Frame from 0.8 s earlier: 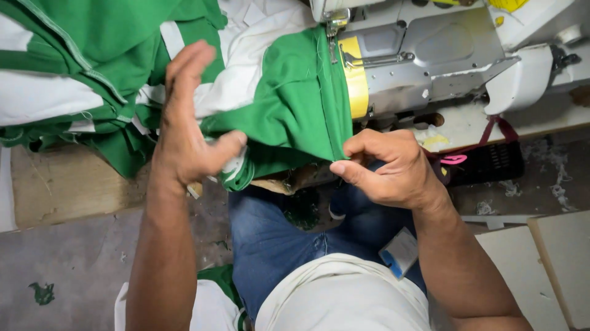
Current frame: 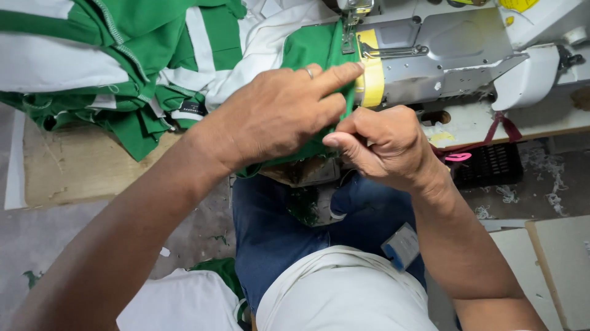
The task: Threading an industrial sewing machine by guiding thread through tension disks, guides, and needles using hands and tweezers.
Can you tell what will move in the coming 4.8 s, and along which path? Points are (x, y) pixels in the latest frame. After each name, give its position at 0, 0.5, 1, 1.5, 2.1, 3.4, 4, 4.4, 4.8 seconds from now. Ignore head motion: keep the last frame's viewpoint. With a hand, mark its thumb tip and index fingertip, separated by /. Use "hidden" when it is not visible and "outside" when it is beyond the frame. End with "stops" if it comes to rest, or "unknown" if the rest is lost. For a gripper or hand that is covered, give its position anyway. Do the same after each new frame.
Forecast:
green and white garment: (295, 60) (283, 80) (291, 91) (299, 71) (313, 66) (319, 113) (324, 107) (337, 73) (313, 84)
left hand: (331, 119)/(323, 111) (259, 38)/(237, 51) (279, 64)/(269, 67) (305, 119)/(302, 122) (328, 120)/(325, 108) unknown
right hand: (330, 140)/(346, 143) (341, 67)/(344, 89) (346, 81)/(344, 93) (332, 117)/(324, 108) (344, 140)/(344, 144) (339, 128)/(342, 128) (340, 126)/(342, 124) (342, 123)/(339, 122) (366, 128)/(345, 119)

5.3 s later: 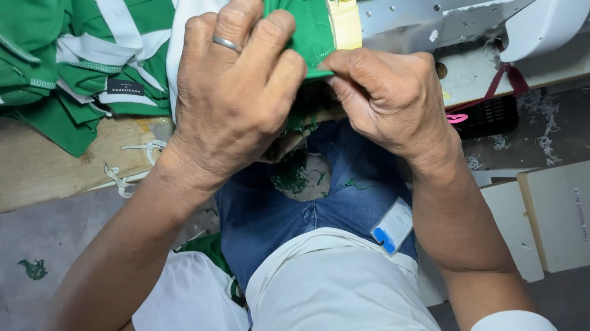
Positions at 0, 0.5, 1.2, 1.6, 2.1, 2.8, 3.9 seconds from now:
green and white garment: (300, 41) (297, 27) (274, 25) outside (251, 63) (217, 77) (174, 38)
left hand: (281, 39)/(280, 71) (288, 30)/(281, 49) (279, 13)/(275, 14) (260, 14)/(276, 4) outside (175, 91)/(181, 94) (297, 30)/outside
right hand: (332, 72)/(328, 66) (332, 50)/(322, 44) (337, 28)/(321, 24) (325, 39)/(315, 19) (317, 174)/(313, 155) (340, 166)/(336, 151) outside

